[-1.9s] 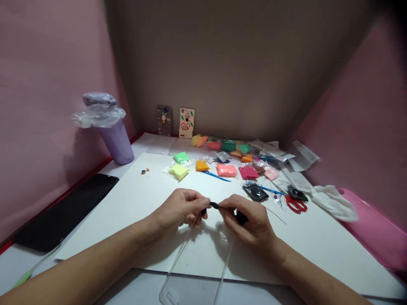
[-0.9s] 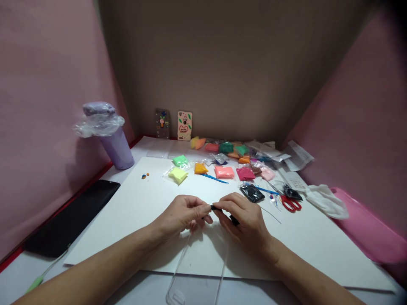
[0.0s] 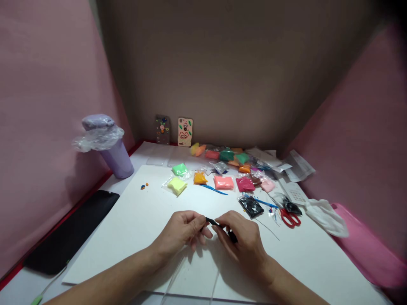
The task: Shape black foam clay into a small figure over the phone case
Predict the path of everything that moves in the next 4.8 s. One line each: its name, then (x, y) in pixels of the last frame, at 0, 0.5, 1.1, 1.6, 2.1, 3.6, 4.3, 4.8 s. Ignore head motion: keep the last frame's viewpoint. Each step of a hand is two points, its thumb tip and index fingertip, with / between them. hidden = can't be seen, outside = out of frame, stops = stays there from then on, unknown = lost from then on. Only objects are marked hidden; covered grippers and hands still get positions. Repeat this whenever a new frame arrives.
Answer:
clear phone case: (194, 270) (197, 277) (196, 284) (207, 276) (208, 251) (210, 241) stops
black foam clay strip: (211, 221) (210, 222) (209, 222) (222, 220) (217, 208) stops
black foam clay lump: (233, 236) (230, 234) (245, 228) (272, 232) (237, 219) (237, 221) stops
left hand: (210, 214)/(209, 230) (215, 218)/(209, 227) (209, 217)/(202, 225) (220, 215)/(216, 221) (219, 206)/(216, 214) (214, 202)/(213, 209) (221, 211)/(216, 212) (216, 202)/(213, 209)
right hand: (219, 227)/(215, 225) (217, 224)/(212, 224) (225, 219)/(221, 217) (249, 222)/(246, 222) (225, 212)/(220, 213) (225, 219)/(223, 213) stops

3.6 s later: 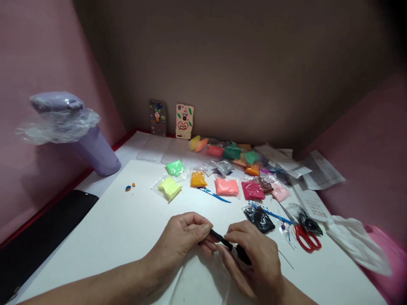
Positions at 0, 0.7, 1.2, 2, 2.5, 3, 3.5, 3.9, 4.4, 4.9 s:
clear phone case: (203, 282) (208, 287) (208, 283) (205, 274) (204, 275) (205, 270) (206, 270) (206, 271) (204, 272) (204, 282)
black foam clay strip: (216, 236) (216, 237) (216, 234) (215, 230) (215, 230) (214, 226) (214, 225) (215, 228) (213, 226) (206, 235)
black foam clay lump: (244, 254) (238, 256) (240, 254) (247, 252) (246, 254) (251, 250) (250, 248) (251, 244) (248, 245) (245, 250)
left hand: (214, 223)/(212, 230) (222, 239)/(215, 235) (216, 226)/(211, 231) (210, 217)/(206, 224) (209, 218)/(206, 225) (203, 214)/(201, 220) (202, 213)/(200, 219) (204, 215)/(202, 222) (205, 215)/(204, 221) (223, 242)/(215, 242)
right hand: (226, 247)/(225, 241) (223, 244)/(219, 239) (227, 243)/(222, 241) (231, 242)/(228, 233) (231, 242)/(226, 239) (238, 241)/(232, 235) (235, 238)/(232, 233) (235, 237)/(230, 226) (233, 234)/(231, 244) (229, 242)/(226, 251)

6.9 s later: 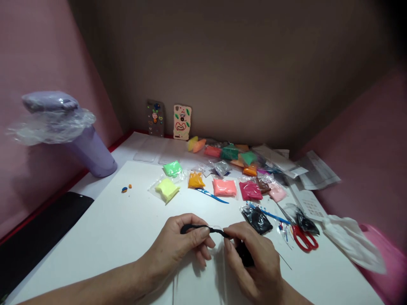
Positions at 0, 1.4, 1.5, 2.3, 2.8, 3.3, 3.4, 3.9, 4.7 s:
black foam clay strip: (209, 229) (210, 230) (210, 230) (208, 230) (205, 231) stops
left hand: (211, 227)/(210, 233) (214, 231)/(210, 236) (214, 230)/(211, 237) (213, 230)/(211, 238) (216, 234)/(213, 239) (217, 238)/(215, 243) (216, 237)/(214, 241) (216, 237)/(213, 245) (215, 233)/(212, 238)
right hand: (230, 245)/(224, 236) (230, 248)/(229, 244) (229, 246)/(228, 246) (227, 247)/(230, 257) (227, 241)/(227, 241) (226, 240)/(224, 245) (226, 240)/(225, 248) (223, 241)/(220, 245) (225, 239)/(225, 249)

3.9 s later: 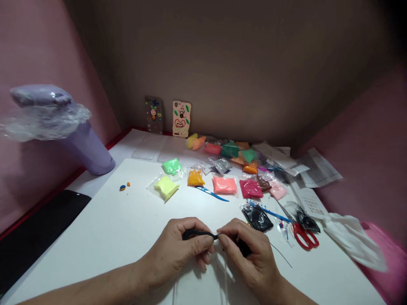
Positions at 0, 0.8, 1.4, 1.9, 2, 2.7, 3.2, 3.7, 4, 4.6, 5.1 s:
clear phone case: (201, 284) (199, 282) (203, 283) (209, 287) (208, 287) (203, 290) (203, 292) (204, 291) (204, 291) (204, 292) (207, 287)
black foam clay strip: (202, 233) (204, 232) (204, 234) (203, 241) (204, 238) (206, 238) (203, 239) (203, 239) (202, 243) (202, 241) (206, 235)
black foam clay lump: (244, 247) (245, 247) (245, 250) (245, 251) (246, 250) (244, 252) (239, 258) (243, 253) (243, 252) (242, 253) (247, 248)
left hand: (216, 237)/(213, 244) (214, 232)/(211, 237) (214, 244)/(212, 231) (216, 247)/(212, 245) (217, 244)/(213, 233) (214, 238)/(212, 231) (215, 241)/(214, 238) (214, 247)/(213, 244) (214, 249)/(212, 246) (216, 238)/(211, 232) (202, 219)/(207, 225)
right hand: (223, 240)/(220, 244) (225, 238)/(225, 248) (225, 242)/(221, 241) (225, 241)/(223, 243) (227, 240)/(224, 242) (224, 244)/(218, 237) (221, 249)/(215, 242) (223, 243)/(220, 249) (223, 242)/(220, 250) (222, 246)/(218, 251) (227, 239)/(226, 245)

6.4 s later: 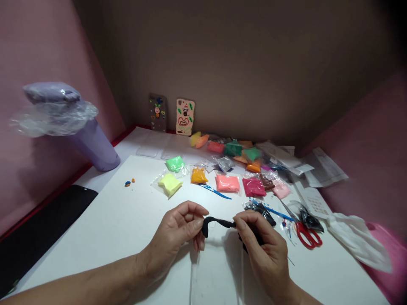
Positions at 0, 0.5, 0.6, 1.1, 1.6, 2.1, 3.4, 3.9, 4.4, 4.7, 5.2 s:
clear phone case: (217, 271) (218, 269) (219, 269) (219, 269) (218, 268) (217, 267) (221, 261) (220, 267) (221, 273) (220, 266) (222, 268)
left hand: (207, 219)/(207, 216) (209, 216)/(209, 229) (212, 221)/(210, 232) (210, 221)/(208, 233) (213, 223)/(208, 234) (208, 214)/(207, 229) unknown

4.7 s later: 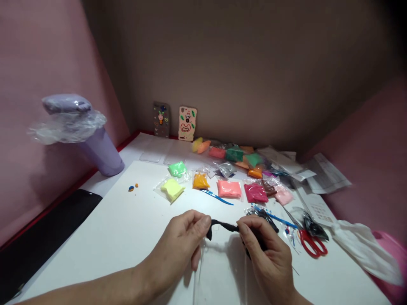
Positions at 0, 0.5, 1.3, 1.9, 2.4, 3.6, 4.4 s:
clear phone case: (222, 273) (224, 275) (224, 271) (224, 271) (221, 274) (216, 287) (213, 287)
black foam clay strip: (221, 224) (221, 225) (222, 221) (222, 221) (219, 227) (215, 241) (210, 238)
black foam clay lump: (260, 241) (260, 241) (261, 239) (261, 239) (260, 245) (254, 254) (249, 255)
left hand: (211, 214)/(211, 232) (216, 234)/(210, 239) (214, 235)/(210, 239) (215, 239)/(213, 239) (219, 243)/(209, 245) (226, 247)/(224, 248) (221, 247)/(218, 237)
right hand: (243, 228)/(241, 229) (243, 227)/(242, 229) (243, 223)/(243, 226) (244, 223)/(243, 224) (242, 229)/(241, 231) (237, 240)/(230, 240) (229, 246)/(225, 240)

